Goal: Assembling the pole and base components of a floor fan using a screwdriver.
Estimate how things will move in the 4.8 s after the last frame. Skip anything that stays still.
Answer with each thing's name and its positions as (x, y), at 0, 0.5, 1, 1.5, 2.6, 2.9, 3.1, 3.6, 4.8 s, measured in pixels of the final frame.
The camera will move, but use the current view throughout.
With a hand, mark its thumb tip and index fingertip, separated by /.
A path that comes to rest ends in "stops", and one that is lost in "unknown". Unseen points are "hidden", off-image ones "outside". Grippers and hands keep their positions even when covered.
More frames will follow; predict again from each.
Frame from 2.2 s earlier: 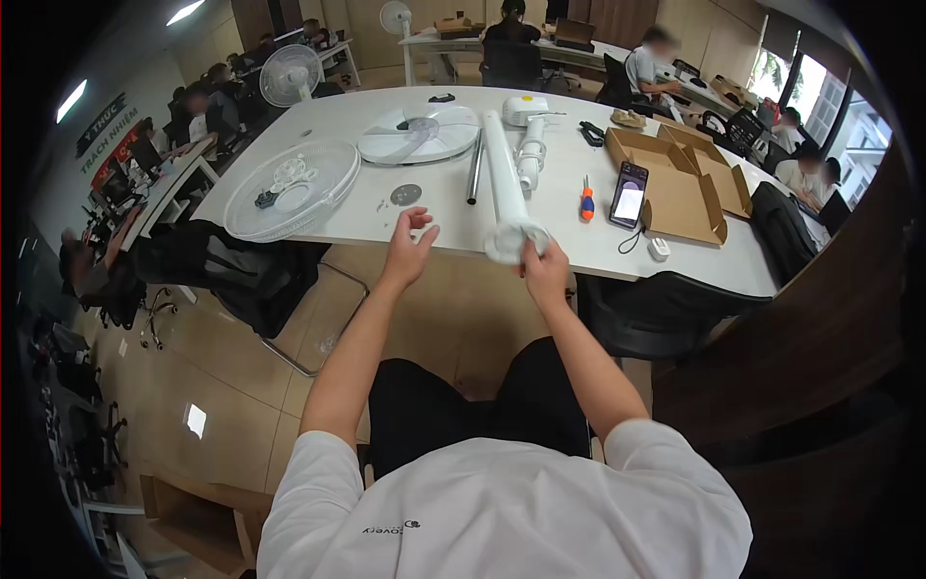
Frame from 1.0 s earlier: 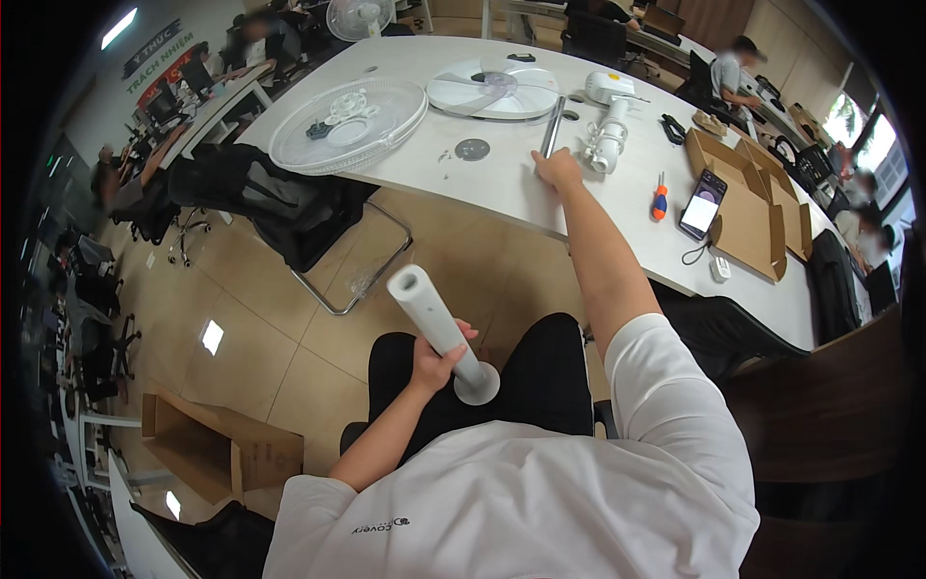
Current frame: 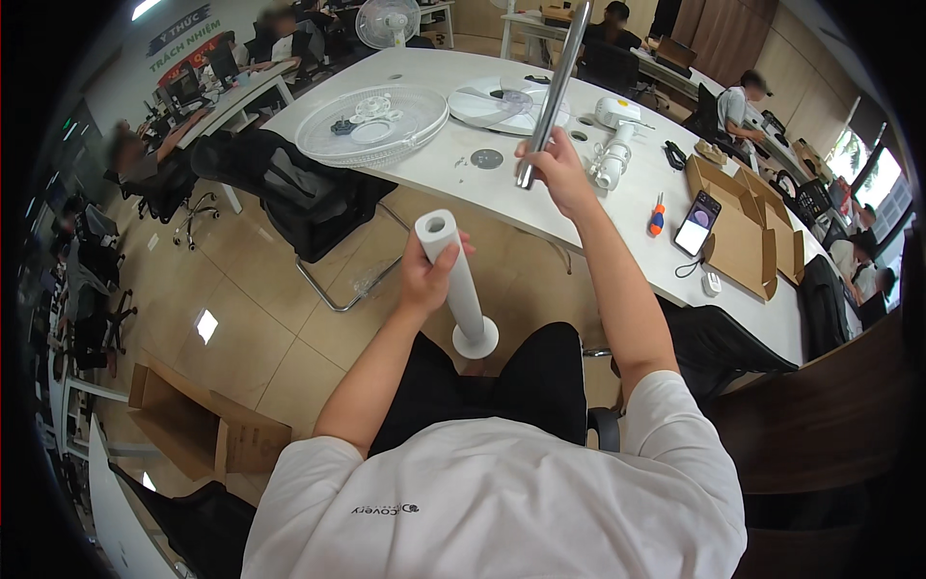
white plastic fan pole: (460, 289) (463, 305) (450, 317) (460, 330) (452, 319) (445, 308) (441, 310) (400, 263) (389, 251)
chrome metal tube: (556, 93) (465, 96) (429, 87) (418, 81) (424, 171) (414, 192) (407, 198) (347, 144) (298, 219)
left hand: (452, 243)/(448, 225) (461, 243)/(455, 226) (456, 246)/(449, 225) (457, 262)/(449, 225) (446, 233)/(437, 201) (434, 222)/(423, 194) (427, 224)/(415, 191) (359, 161)/(373, 154) (310, 242)/(320, 237)
right hand: (532, 141)/(532, 132) (454, 96)/(440, 102) (414, 152)/(417, 148) (436, 191)/(412, 186) (413, 126)/(395, 115) (403, 174)/(396, 167) (402, 182)/(394, 176) (366, 122)/(356, 119) (402, 100)/(392, 98)

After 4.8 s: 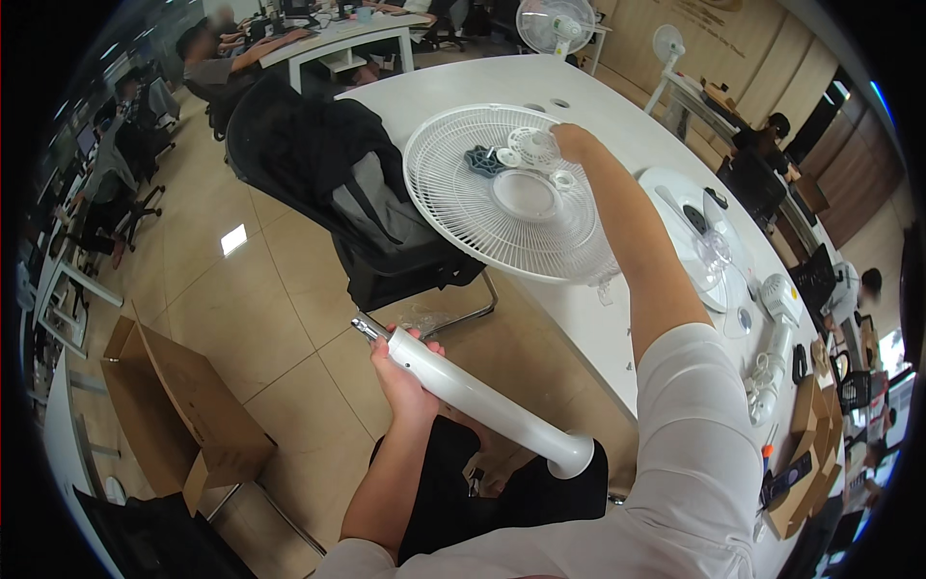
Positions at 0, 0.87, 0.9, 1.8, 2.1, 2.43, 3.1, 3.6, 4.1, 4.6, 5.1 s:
white plastic fan pole: (489, 405) (490, 427) (491, 435) (623, 560) (630, 565) (609, 573) outside outside outside outside outside
chrome metal tube: (370, 327) (350, 320) (349, 319) (702, 457) (719, 469) (682, 486) (554, 511) (556, 527) (576, 528) (567, 508) (565, 510)
white locking knob screw: hidden (573, 155) (582, 170) (686, 532) (695, 532) (666, 537) (593, 575) (581, 550) (595, 547) (594, 557) (598, 572)
left hand: (376, 339)/(393, 328) (365, 332)/(382, 324) (364, 333)/(383, 325) (690, 496)/(685, 450) (705, 514)/(704, 456) (655, 551)/(687, 483) (582, 559)/(582, 501) (585, 576)/(589, 513) (594, 575)/(605, 510) (590, 562)/(594, 496) (586, 564)/(593, 500)
right hand: (565, 145)/(553, 134) (569, 167)/(567, 142) (572, 181)/(569, 152) (677, 539)/(700, 525) (685, 538)/(707, 526) (674, 541)/(663, 534) (585, 577)/(603, 573) (587, 552)/(599, 540) (591, 552)/(608, 546) (592, 563)/(607, 554) (603, 573)/(616, 569)

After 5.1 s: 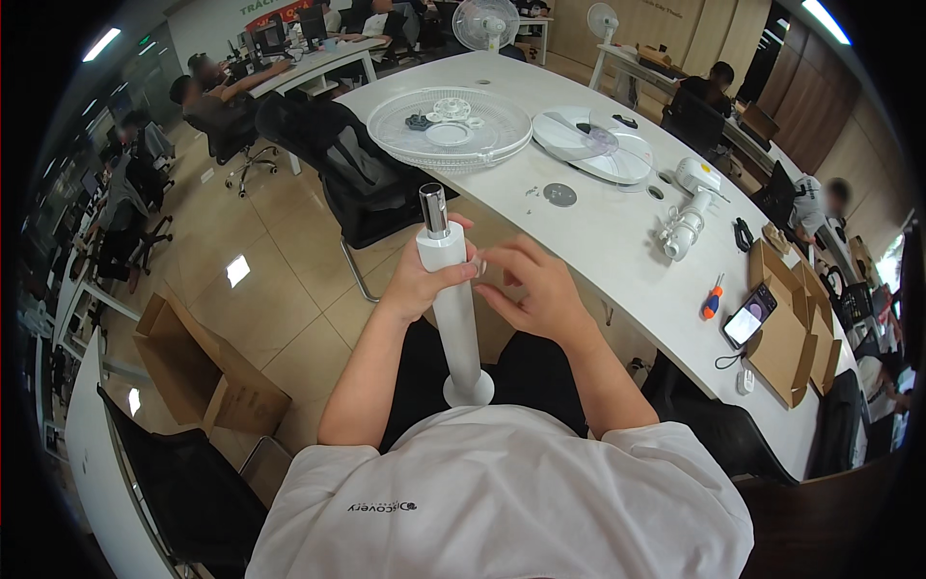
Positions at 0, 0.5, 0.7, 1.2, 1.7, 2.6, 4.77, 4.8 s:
chrome metal tube: (434, 208) (433, 214) (430, 214) (436, 213) (422, 208) (415, 208) (456, 205) (455, 204)
translucent fan blade: (595, 140) (595, 140) (595, 140) (595, 140) (595, 140) (491, 112) (469, 124) (469, 124)
left hand: (473, 273)/(465, 224) (475, 293)/(467, 221) (468, 280)/(464, 227) (479, 281)/(469, 224) (463, 261)/(456, 227) (456, 257)/(447, 226) (478, 277)/(480, 228) (476, 277)/(479, 227)
right hand: (488, 278)/(487, 258) (477, 289)/(491, 291) (479, 286)/(487, 267) (487, 264)/(502, 276) (629, 182)/(626, 190) (511, 136)/(514, 133) (499, 265)/(501, 253) (498, 270)/(501, 255)

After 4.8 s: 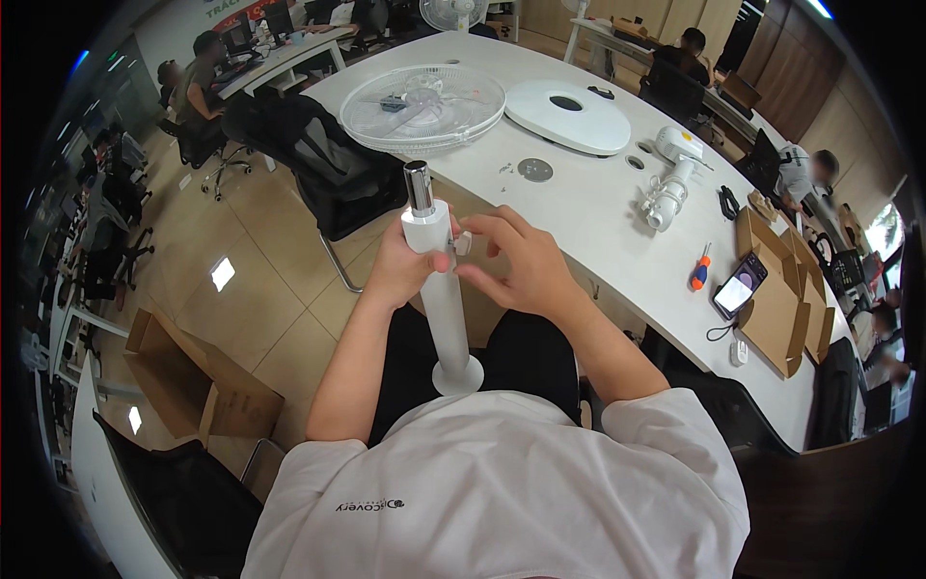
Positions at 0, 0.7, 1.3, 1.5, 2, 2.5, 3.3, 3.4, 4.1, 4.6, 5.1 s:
chrome metal tube: (418, 188) (422, 188) (421, 184) (422, 183) (421, 180) (420, 174) (429, 181) (428, 182) (436, 185) (448, 188) (445, 187)
white locking knob screw: (462, 243) (464, 245) (462, 238) (463, 242) (465, 233) (464, 232) (473, 237) (470, 239) (474, 234) (482, 244) (481, 235)
left hand: (444, 263)/(448, 209) (432, 256)/(450, 209) (430, 244)/(445, 203) (433, 242)/(447, 203) (434, 236)/(443, 200) (433, 229)/(444, 194) (445, 227)/(449, 206) (443, 227)/(446, 204) (451, 225)/(450, 211) (463, 230)/(460, 216) (464, 223)/(458, 218)
right hand: (468, 253)/(471, 237) (461, 268)/(468, 234) (463, 261)/(470, 224) (461, 267)/(468, 231) (464, 246)/(475, 221) (467, 243)/(476, 222) (475, 247)/(488, 226) (469, 257)/(482, 232) (470, 242)/(478, 231) (468, 252)/(482, 237) (469, 244)/(484, 242)

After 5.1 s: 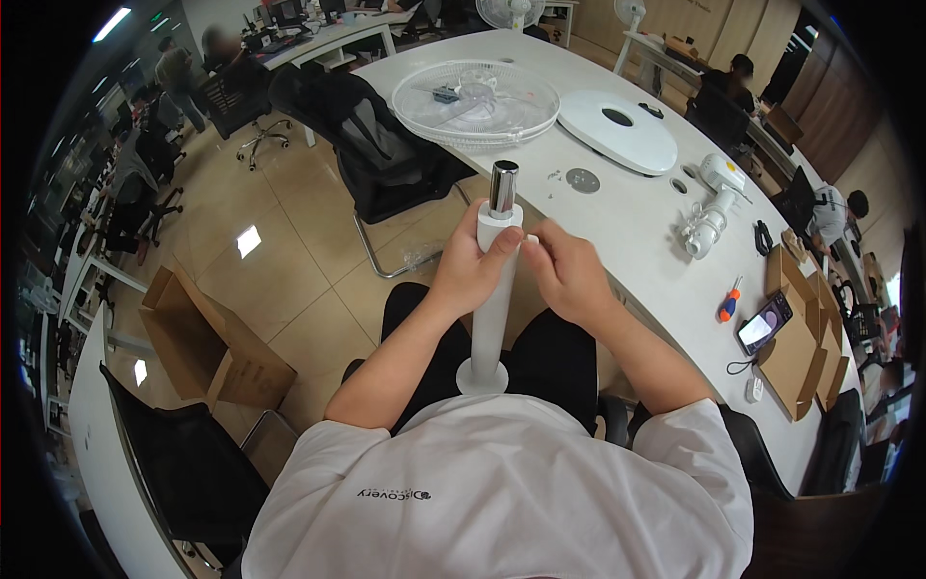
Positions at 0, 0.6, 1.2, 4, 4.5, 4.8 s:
white plastic fan pole: (491, 307) (495, 304) (500, 306) (465, 260) (538, 248) (564, 312)
chrome metal tube: (502, 188) (507, 193) (528, 195) (311, 160) hidden hidden
white locking knob screw: (531, 240) (533, 249) (547, 254) (380, 167) (397, 198) hidden
left hand: (519, 227)/(510, 220) (528, 233)/(513, 222) (547, 239)/(529, 226) (324, 170)/(367, 160) (363, 207)/(407, 200) (487, 328)/(483, 346)
right hand: (519, 248)/(532, 248) (527, 247)/(538, 257) (541, 240)/(547, 259) (817, 323)/(842, 234) (619, 329)/(688, 212) (566, 319)/(593, 230)

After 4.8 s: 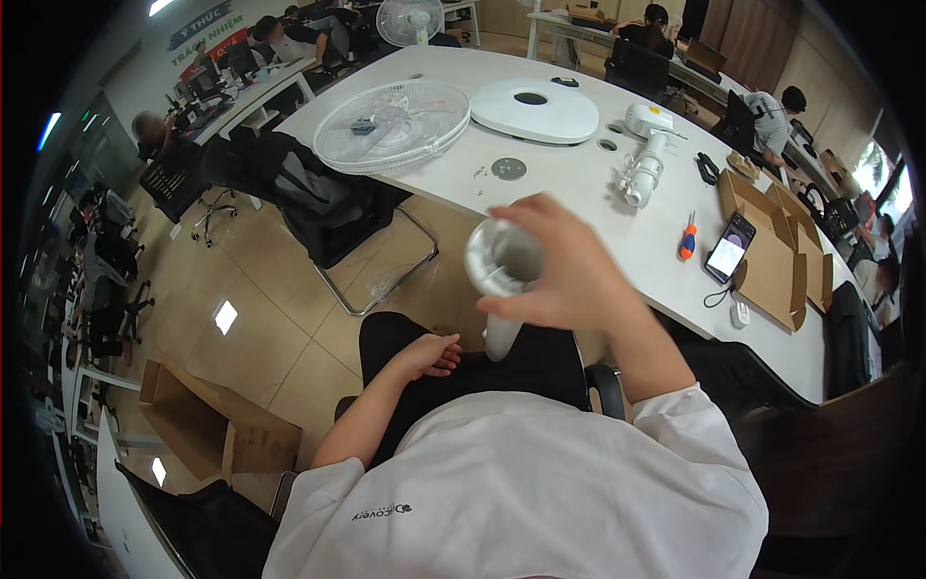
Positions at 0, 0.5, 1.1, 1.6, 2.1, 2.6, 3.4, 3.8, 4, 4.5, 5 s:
white plastic fan pole: (505, 297) (457, 322) (499, 355) stops
left hand: (457, 334)/(459, 353) (449, 332)/(460, 326) (402, 278)/(469, 255) (473, 180)/(468, 176) (467, 169)/(463, 165) (471, 171)/(482, 174) (515, 190)/(494, 169) (516, 186)/(495, 159) (518, 184)/(495, 157) (521, 182)/(495, 155) (523, 177)/(496, 150)
right hand: (504, 302)/(507, 212) (435, 331)/(453, 250) (501, 293)/(472, 272) (510, 171)/(506, 165) (500, 165)/(499, 164) (488, 163)/(490, 158) (523, 164)/(521, 161) (522, 163)/(519, 159) (523, 164)/(520, 158) stops

